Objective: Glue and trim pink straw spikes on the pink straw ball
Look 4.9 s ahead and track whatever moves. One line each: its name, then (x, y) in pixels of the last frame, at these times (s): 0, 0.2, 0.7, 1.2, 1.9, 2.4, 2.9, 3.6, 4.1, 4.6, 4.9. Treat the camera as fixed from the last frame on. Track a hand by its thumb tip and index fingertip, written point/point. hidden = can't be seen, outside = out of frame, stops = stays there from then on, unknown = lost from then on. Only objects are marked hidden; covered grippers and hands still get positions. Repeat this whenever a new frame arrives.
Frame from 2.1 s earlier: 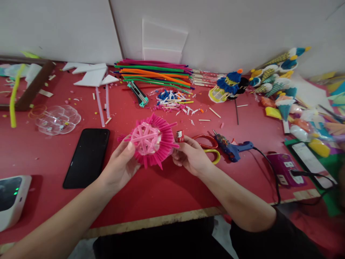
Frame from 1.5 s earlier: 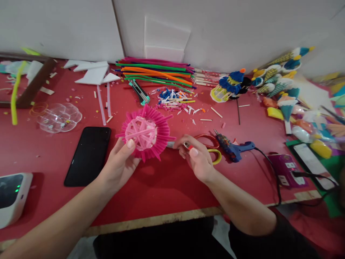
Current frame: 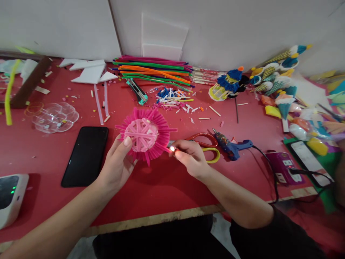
pink spiky straw ball: (144, 135) (145, 135) (145, 134) (141, 134) (148, 135) (146, 133) (147, 134) (143, 132) (146, 135) (139, 131) (137, 129)
red lighter: (176, 150) (175, 155) (176, 149) (184, 146) (179, 150) (180, 151) (175, 154) (185, 143) (185, 141) stops
left hand: (134, 135)/(129, 137) (134, 136)/(128, 138) (133, 136)/(128, 137) (133, 138)/(130, 137) (138, 143)/(136, 135) (136, 137)/(133, 135) (136, 138)/(134, 135) (133, 140)/(133, 138) (135, 139)/(134, 138) (134, 139)/(131, 137) (133, 137)/(127, 140)
right hand: (171, 154)/(169, 159) (170, 159)/(168, 164) (170, 153)/(169, 158) (181, 144)/(175, 154) (173, 152)/(174, 159) (175, 153)/(174, 158) (171, 159)/(172, 161) (183, 140)/(178, 151) (186, 138)/(177, 149) (187, 132)/(179, 144) (189, 131)/(179, 143)

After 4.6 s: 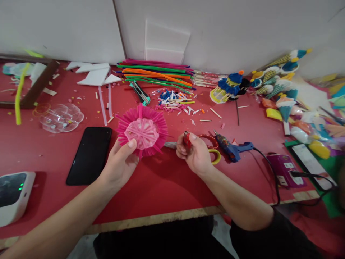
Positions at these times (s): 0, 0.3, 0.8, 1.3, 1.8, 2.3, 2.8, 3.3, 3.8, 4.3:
pink spiky straw ball: (142, 131) (140, 130) (127, 123) (125, 122) (130, 125) (130, 128) (129, 126) (138, 132) stops
red lighter: (187, 140) (188, 140) (188, 139) (187, 141) (187, 133) stops
scissors with yellow and red handles: (208, 147) (208, 147) (208, 147) (208, 147) (208, 147) (208, 147) (201, 153) (193, 157) stops
left hand: (137, 139)/(135, 137) (136, 137)/(131, 140) (135, 135)/(127, 141) (127, 132)/(124, 132) (132, 136)/(126, 133) (137, 144)/(129, 132) (133, 143)/(128, 130) (137, 149)/(137, 128) (139, 147)/(139, 131) (140, 150)/(138, 133)
right hand: (189, 132)/(180, 144) (190, 132)/(181, 144) (190, 132)/(181, 144) (190, 132)/(181, 144) (180, 135)/(183, 130) (210, 154)/(205, 153) (199, 167)/(208, 167) (182, 162)/(198, 169) (177, 161)/(195, 167) (175, 162)/(195, 167)

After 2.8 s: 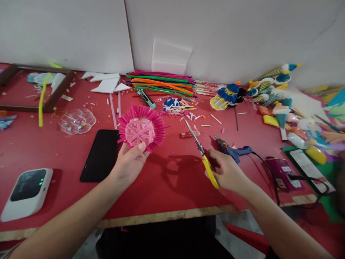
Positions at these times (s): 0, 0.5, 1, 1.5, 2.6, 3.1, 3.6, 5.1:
pink spiky straw ball: (141, 128) (148, 133) (148, 134) (148, 134) (143, 131) (143, 131) (143, 132) (155, 138)
scissors with yellow and red handles: (203, 154) (197, 155) (195, 154) (195, 155) (198, 157) (193, 163) (191, 162) (206, 144)
left hand: (145, 142)/(138, 132) (149, 148)/(147, 130) (149, 146)/(148, 133) (151, 148)/(148, 135) (146, 145)/(143, 129) (149, 144)/(147, 136) (150, 146)/(147, 141) (153, 156)/(152, 145)
right hand: (202, 168)/(210, 168) (187, 160)/(200, 169) (182, 160)/(198, 167) (180, 161)/(198, 167) (188, 160)/(201, 170) (180, 168)/(196, 177) (178, 168)/(196, 176) (184, 152)/(183, 156)

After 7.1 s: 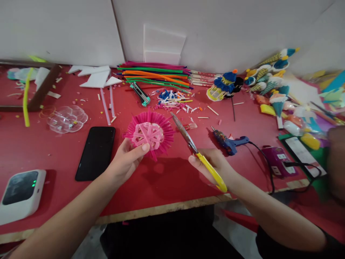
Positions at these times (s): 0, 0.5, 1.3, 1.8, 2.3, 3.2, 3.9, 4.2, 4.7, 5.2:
pink spiky straw ball: (150, 135) (150, 134) (148, 134) (144, 131) (144, 131) (144, 131) (129, 124) (127, 123) (139, 131) (133, 129)
scissors with yellow and red handles: (197, 152) (195, 151) (194, 150) (192, 154) (192, 153) (191, 154) (190, 155) (182, 161) (192, 148) (182, 154)
left hand: (152, 145)/(141, 141) (151, 144)/(141, 140) (153, 144)/(146, 137) (149, 140)/(141, 131) (150, 140)/(141, 128) (149, 142)/(140, 128) (129, 128)/(131, 128) (120, 127)/(130, 129) (138, 142)/(130, 136) (116, 129)/(121, 128)
right hand: (185, 157)/(206, 166) (183, 156)/(203, 165) (182, 153)/(201, 163) (181, 158)/(197, 167) (180, 157)/(198, 167) (179, 158)/(199, 167) (179, 158)/(193, 167) (172, 165)/(186, 175) (186, 153)/(184, 168) (186, 162)/(191, 157)

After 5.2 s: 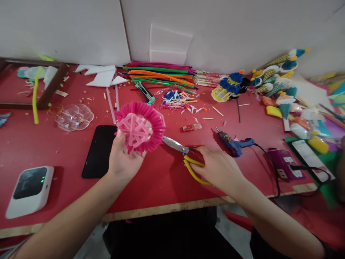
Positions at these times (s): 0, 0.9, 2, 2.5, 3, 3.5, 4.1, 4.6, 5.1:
pink spiky straw ball: (140, 127) (152, 133) (160, 136) (168, 144) (166, 141) (164, 138) stops
red lighter: (191, 127) (192, 125) (209, 123) (217, 125) (215, 129) (213, 122) (204, 133) stops
left hand: (125, 127)/(128, 127) (144, 139)/(143, 137) (165, 155)/(154, 134) (172, 166)/(160, 127) (170, 157)/(154, 133) (163, 154)/(152, 130) (157, 142)/(155, 134) (155, 140)/(152, 137) unknown
right hand: (190, 162)/(196, 157) (189, 129)/(185, 126) (188, 126)/(184, 125) (193, 129)/(188, 126) (188, 132)/(188, 137) (196, 126)/(190, 128) (196, 130)/(193, 136) (192, 134)/(192, 136) (197, 131)/(192, 136)

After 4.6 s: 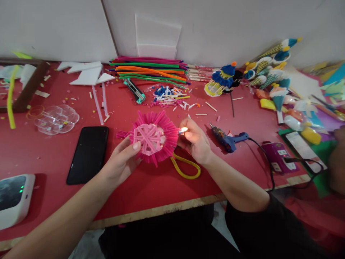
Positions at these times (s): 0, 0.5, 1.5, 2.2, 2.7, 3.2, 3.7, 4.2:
pink spiky straw ball: (153, 137) (153, 138) (153, 140) (154, 146) (152, 145) (151, 145) hidden hidden
red lighter: (184, 135) (185, 134) (188, 130) (186, 136) (185, 142) (184, 143) (187, 131) (186, 131)
right hand: (181, 132)/(183, 135) (185, 129)/(182, 135) (187, 124)/(184, 128) (184, 134)/(182, 138) (181, 137)/(182, 140) (181, 138)/(181, 140) (191, 126)/(182, 133) (190, 123)/(180, 131)

